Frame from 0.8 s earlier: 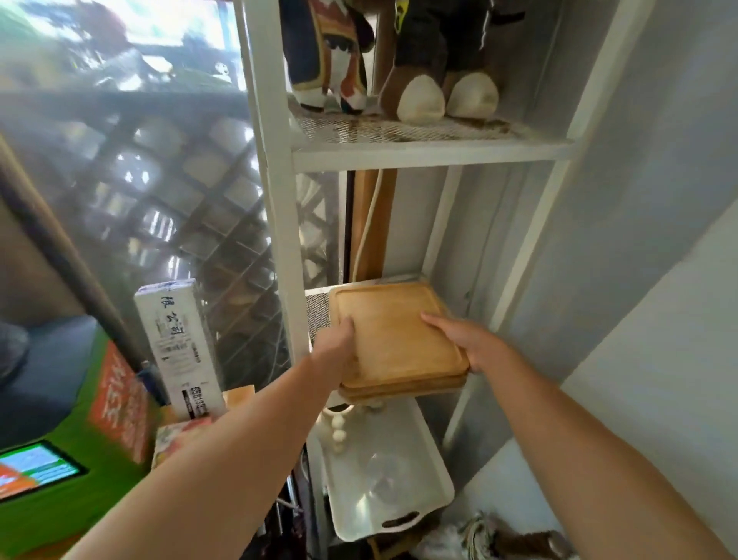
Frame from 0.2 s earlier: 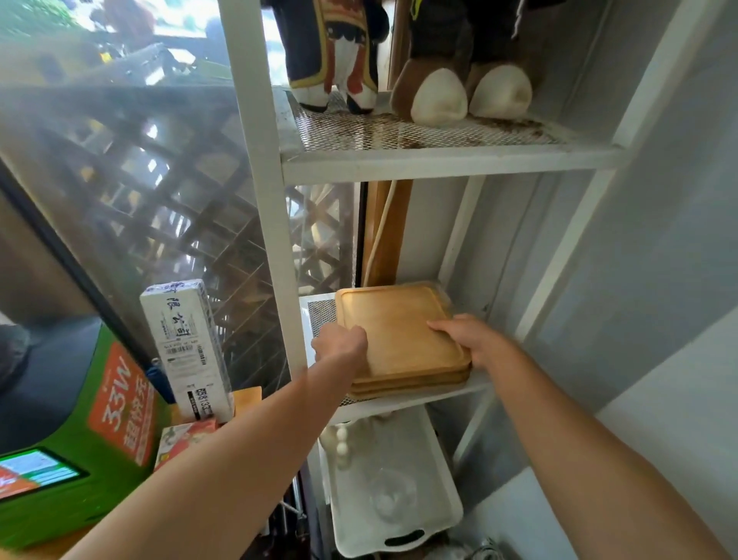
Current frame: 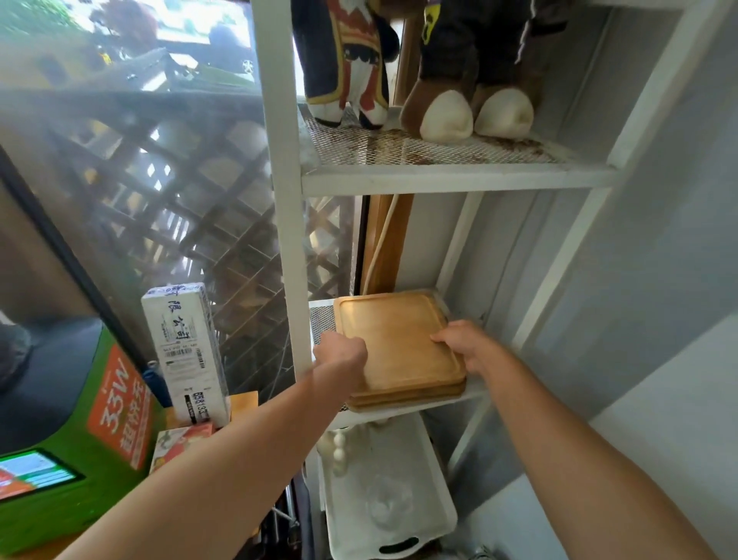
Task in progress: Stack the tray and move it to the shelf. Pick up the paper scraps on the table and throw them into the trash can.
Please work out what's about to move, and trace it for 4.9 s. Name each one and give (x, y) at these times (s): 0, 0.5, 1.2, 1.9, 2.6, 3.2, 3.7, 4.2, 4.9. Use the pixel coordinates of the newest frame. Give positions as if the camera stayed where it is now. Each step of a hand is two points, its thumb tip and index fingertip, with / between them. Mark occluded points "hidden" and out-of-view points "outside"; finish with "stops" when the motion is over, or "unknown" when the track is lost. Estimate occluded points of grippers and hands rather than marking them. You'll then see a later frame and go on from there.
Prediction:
left hand: (349, 346)/(347, 349) (351, 376)/(345, 369) outside outside outside outside outside outside outside
right hand: (430, 338)/(434, 338) (441, 363)/(448, 352) outside outside outside outside outside outside outside

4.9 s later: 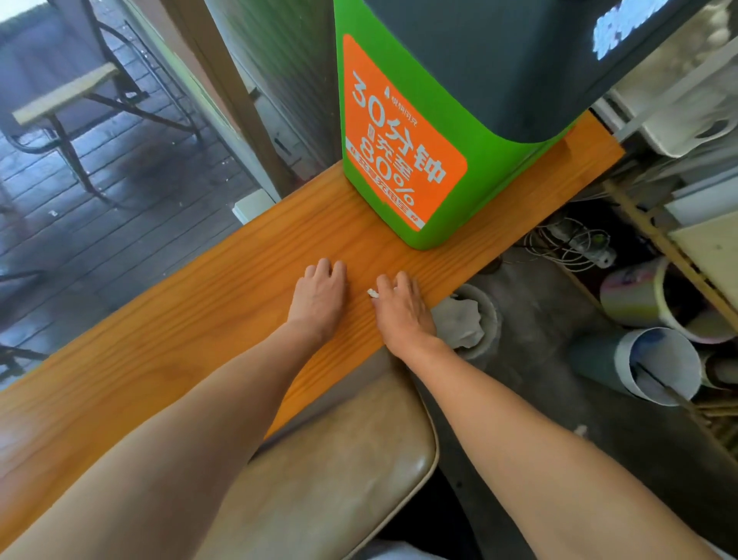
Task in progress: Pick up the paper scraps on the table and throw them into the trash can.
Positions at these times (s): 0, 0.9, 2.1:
left hand: (338, 284)/(337, 278) (414, 334)/(405, 318) (460, 330)/(457, 324)
right hand: (374, 294)/(381, 284) (447, 342)/(444, 339) (466, 332)/(471, 324)

